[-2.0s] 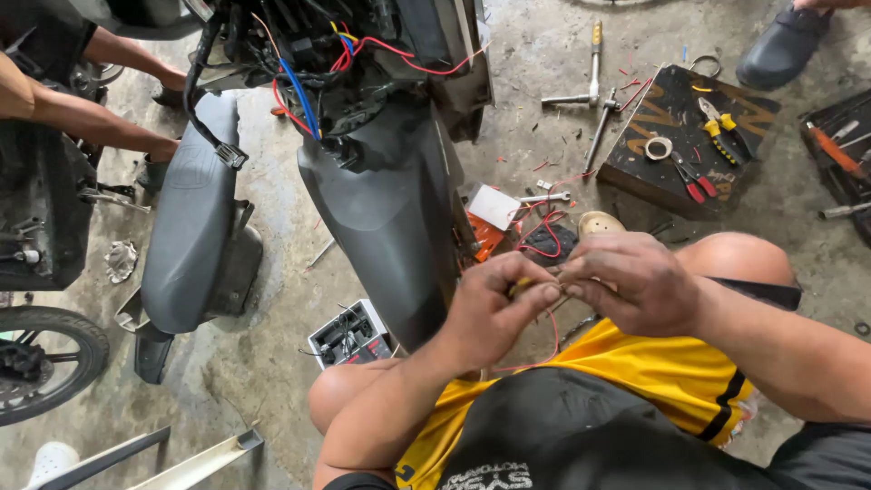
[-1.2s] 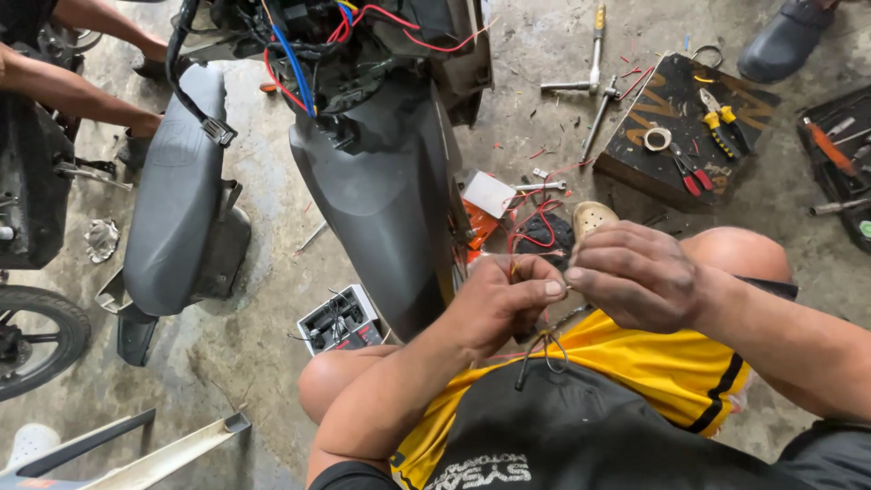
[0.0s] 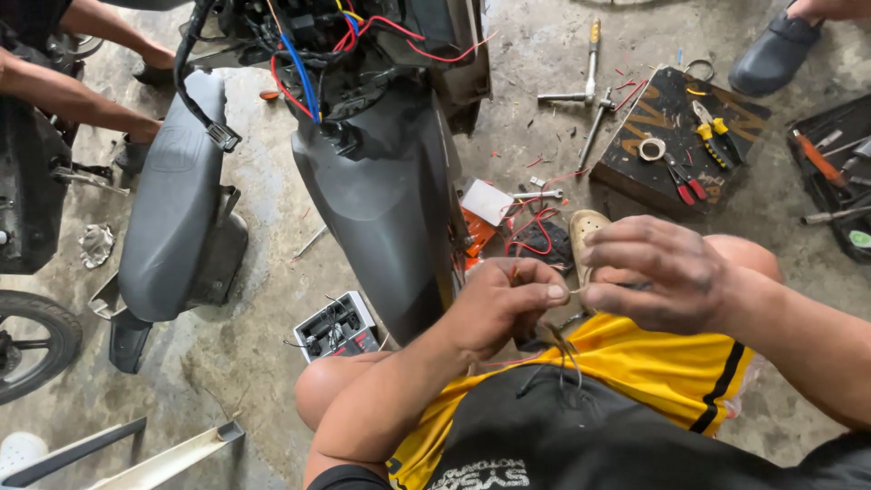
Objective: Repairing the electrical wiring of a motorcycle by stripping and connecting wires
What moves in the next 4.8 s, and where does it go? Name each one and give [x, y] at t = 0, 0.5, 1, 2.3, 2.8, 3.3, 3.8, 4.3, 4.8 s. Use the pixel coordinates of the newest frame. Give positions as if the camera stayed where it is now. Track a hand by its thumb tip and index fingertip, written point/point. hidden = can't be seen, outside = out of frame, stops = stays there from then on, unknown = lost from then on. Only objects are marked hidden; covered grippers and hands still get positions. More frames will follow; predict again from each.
short black cable with stripped colored wires: [555, 320] [558, 304] [565, 306] [575, 268] [571, 279] [566, 262] [554, 261] [549, 283] [548, 267]
left hand: [565, 292]/[561, 295] [574, 300]/[570, 299] [588, 304]/[586, 298] [593, 276]/[584, 275] [580, 286]/[578, 280] [576, 265]/[592, 266] [568, 272]/[574, 252] [552, 269]/[547, 269] [563, 292]/[557, 249]
right hand: [597, 304]/[593, 295] [605, 278]/[624, 312] [593, 280]/[617, 310] [610, 284]/[612, 257] [619, 279]/[633, 280] [636, 276]/[654, 210] [580, 250]/[580, 255] [610, 240]/[599, 220] [569, 247]/[585, 241]

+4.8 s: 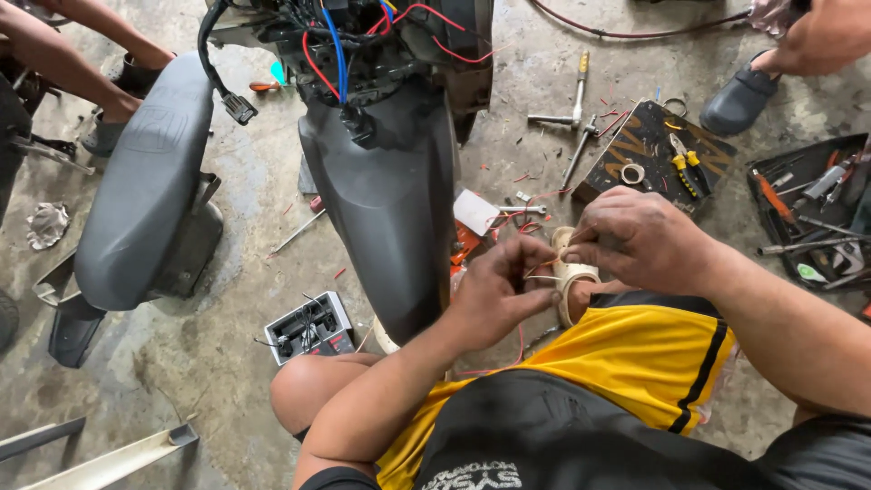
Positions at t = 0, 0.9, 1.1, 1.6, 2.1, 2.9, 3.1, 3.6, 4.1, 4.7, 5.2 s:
short black cable with stripped colored wires: [544, 269] [543, 279] [521, 309] [557, 292] [562, 292] [557, 294] [553, 274] [555, 275] [555, 280] [562, 273] [565, 277]
left hand: [557, 294]/[554, 253] [565, 283]/[562, 270] [558, 276]/[553, 284] [579, 297]/[577, 293] [579, 299]/[572, 292] [578, 292]/[578, 292] [569, 281]/[567, 278] [569, 278]/[571, 271] [573, 288]/[569, 285] [583, 283]/[578, 283] [571, 287]/[569, 278]
right hand: [567, 251]/[581, 247] [576, 263]/[589, 286] [614, 306]/[640, 218] [591, 273]/[610, 317] [604, 290]/[622, 291] [592, 278]/[604, 312] [591, 291]/[596, 267] [585, 288]/[593, 261] [591, 298]/[600, 261] [613, 287]/[596, 268] [617, 271]/[620, 272]

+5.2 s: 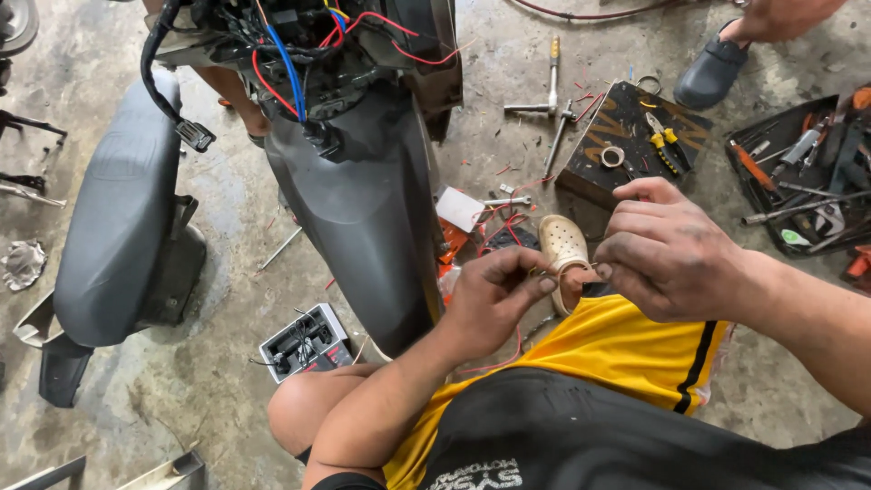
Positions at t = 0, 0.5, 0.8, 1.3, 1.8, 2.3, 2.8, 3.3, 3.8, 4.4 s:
short black cable with stripped colored wires: [547, 272] [547, 267] [528, 295] [547, 292] [542, 309] [562, 294] [557, 281] [531, 281] [529, 271] [547, 264]
left hand: [554, 282]/[552, 272] [556, 274]/[554, 273] [563, 275]/[562, 277] [567, 294]/[553, 294] [571, 296]/[566, 295] [564, 305]/[560, 297] [563, 293]/[558, 302] [550, 274]/[549, 271] [547, 266]/[534, 263] [547, 264]/[526, 257]
right hand: [597, 264]/[600, 264] [642, 256]/[623, 219] [606, 292]/[599, 279] [618, 316]/[609, 250] [597, 250]/[604, 242] [605, 266]/[620, 290] [610, 255]/[597, 211] [602, 252]/[598, 252] [619, 247]/[630, 223] [577, 255]/[579, 256]

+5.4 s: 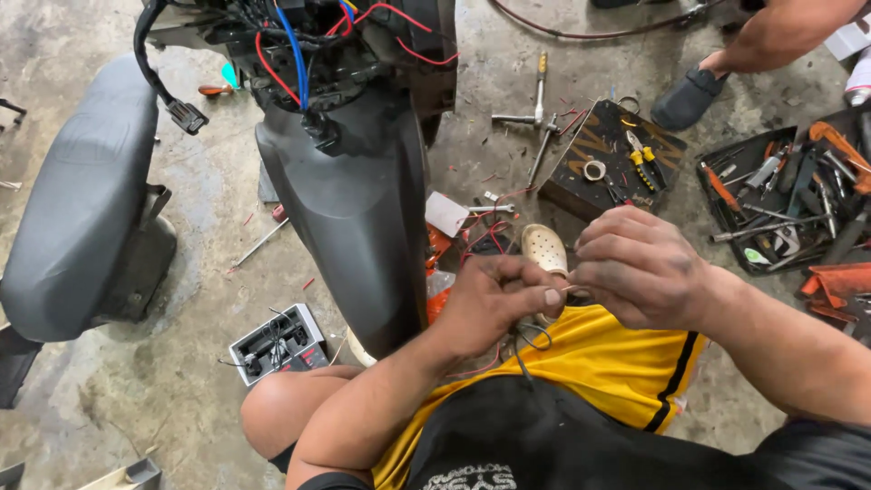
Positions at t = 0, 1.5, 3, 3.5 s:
short black cable with stripped colored wires: [536, 324] [557, 268] [464, 375] [344, 355]
left hand: [560, 296]/[561, 287] [572, 272]/[564, 270] [419, 308]/[380, 281] [324, 339]/[329, 331]
right hand: [584, 286]/[576, 276] [615, 275]/[594, 260] [480, 359]/[469, 350] [393, 354]/[387, 348]

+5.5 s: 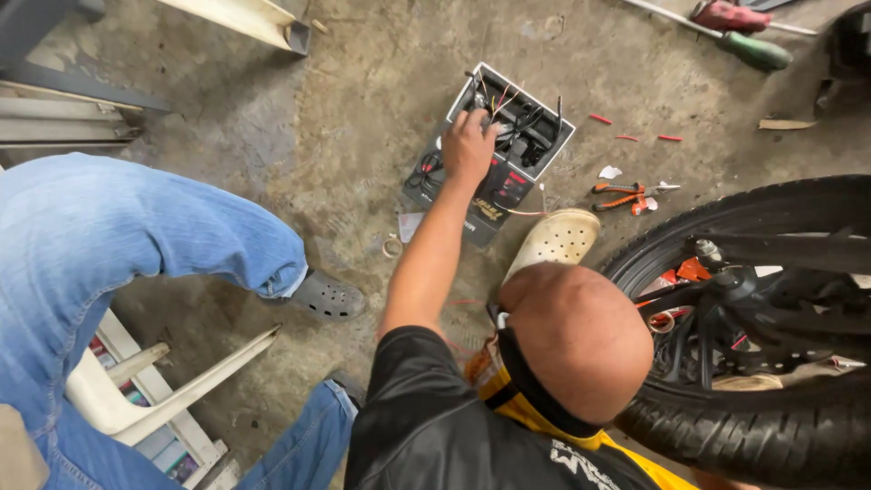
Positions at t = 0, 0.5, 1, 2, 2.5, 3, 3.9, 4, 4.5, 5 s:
short black cable with red, white and yellow wires: [514, 210] [516, 217] [563, 101] outside outside outside outside outside outside outside
left hand: [497, 128]/[486, 114] [517, 215]/[512, 215] [562, 117]/[562, 111] outside outside outside outside outside outside outside

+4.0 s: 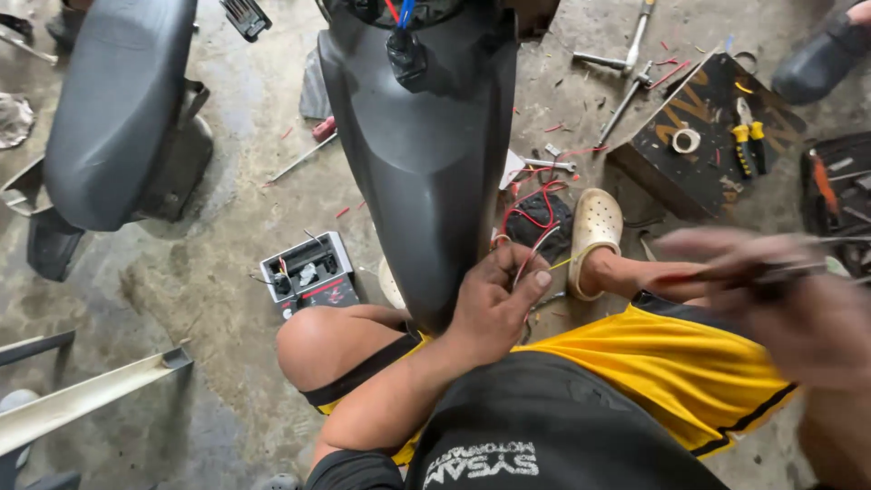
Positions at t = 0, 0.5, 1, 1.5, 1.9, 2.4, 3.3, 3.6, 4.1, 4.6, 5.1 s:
short black cable with red, white and yellow wires: [536, 261] [542, 270] [550, 271] [549, 276] [560, 296] [559, 308] [560, 304] [553, 297] [550, 303] [552, 317] [557, 320]
red-handled wire cutters: [721, 276] [572, 281] [570, 285] [571, 292] [584, 318] [591, 328] [590, 311] [569, 295] [571, 304] [584, 319] [591, 318]
left hand: [549, 274]/[547, 273] [546, 276]/[545, 275] [552, 281]/[552, 280] [554, 284]/[552, 286] [561, 306]/[555, 303] [570, 318]/[551, 307] [567, 316]/[561, 305] [554, 304]/[558, 297] [561, 304]/[557, 290] [570, 320]/[555, 311] [577, 318]/[554, 315]
right hand: [710, 290]/[696, 268] [567, 293]/[565, 283] [572, 297]/[571, 288] [573, 305]/[577, 303] [578, 359]/[578, 350] [579, 364]/[582, 349] [572, 319]/[575, 306] [564, 296]/[570, 277] [557, 309]/[555, 288] [575, 348]/[589, 346] [573, 344]/[587, 337]

